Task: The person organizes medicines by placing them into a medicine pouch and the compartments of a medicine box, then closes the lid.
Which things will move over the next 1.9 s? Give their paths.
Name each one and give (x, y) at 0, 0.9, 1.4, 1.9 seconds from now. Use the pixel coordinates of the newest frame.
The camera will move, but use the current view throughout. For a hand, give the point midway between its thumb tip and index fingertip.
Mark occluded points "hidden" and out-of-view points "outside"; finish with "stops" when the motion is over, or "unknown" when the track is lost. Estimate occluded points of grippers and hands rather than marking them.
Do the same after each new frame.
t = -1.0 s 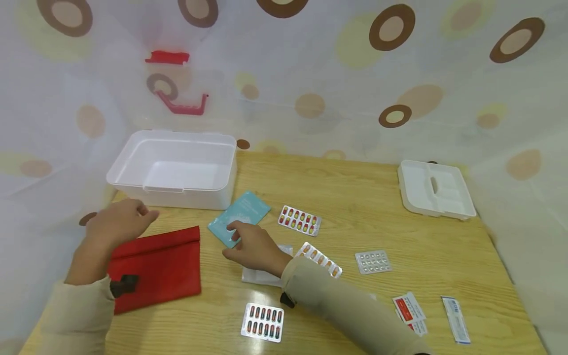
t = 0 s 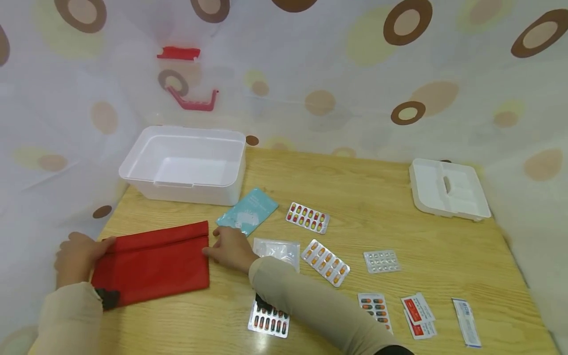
red zippered pouch: (153, 263) (164, 254) (200, 240) hidden
left hand: (114, 242) (130, 229) (167, 222) unknown
right hand: (219, 240) (227, 248) (259, 220) unknown

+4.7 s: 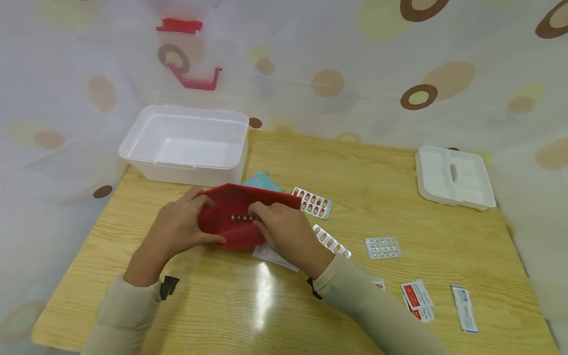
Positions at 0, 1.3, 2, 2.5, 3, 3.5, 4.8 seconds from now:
blister pack of dark red and black capsules: (244, 218) (251, 236) stops
blister pack of orange capsules: (331, 243) (331, 243) (323, 247) (326, 236) (267, 219) (235, 232) (246, 232)
right hand: (260, 218) (322, 216) (332, 253) (340, 244) (288, 222) (256, 226) (292, 234)

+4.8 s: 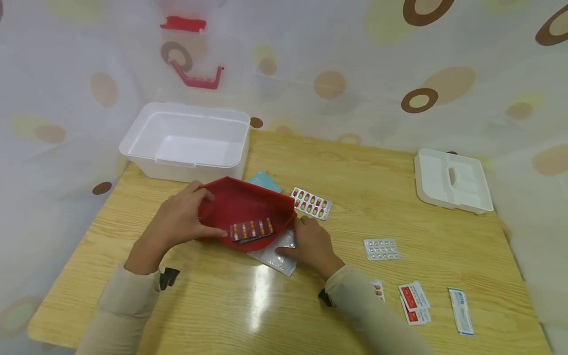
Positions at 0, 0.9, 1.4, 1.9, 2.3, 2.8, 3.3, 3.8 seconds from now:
silver sachet with blue print: (276, 253) (296, 241) (235, 214) (243, 226) (250, 227) stops
blister pack of red and yellow capsules: (311, 203) (311, 203) (311, 203) (311, 203) (311, 203) (307, 201) (312, 192) (261, 181)
right hand: (291, 234) (308, 231) (265, 212) (263, 222) (289, 195) (315, 204) (319, 191) (276, 182)

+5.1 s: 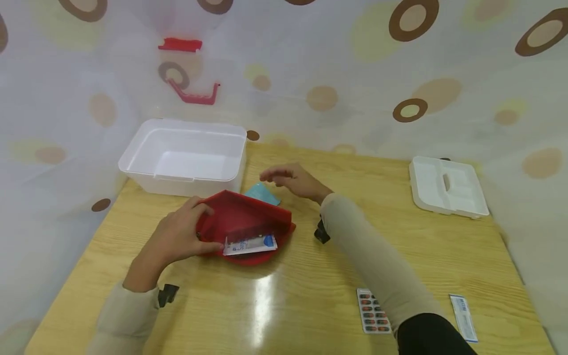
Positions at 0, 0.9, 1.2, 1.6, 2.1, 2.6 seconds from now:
red zippered pouch: hidden (244, 223) (243, 223) (242, 222) (233, 215) (237, 216)
teal packet: (262, 194) (283, 200) (303, 197) (272, 169) (214, 222) (233, 224)

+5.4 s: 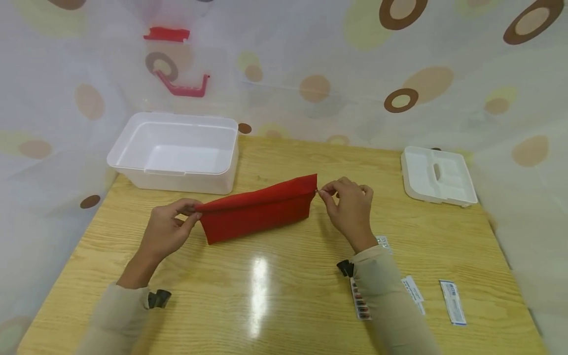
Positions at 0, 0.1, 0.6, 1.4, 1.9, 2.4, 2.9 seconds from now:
red zippered pouch: (258, 210) (258, 209) (255, 220) (251, 229) (206, 156) (172, 137) hidden
left hand: (212, 209) (211, 209) (218, 219) (211, 216) (162, 164) (137, 138) unknown
right hand: (325, 192) (327, 192) (325, 207) (304, 211) (268, 144) (223, 136) unknown

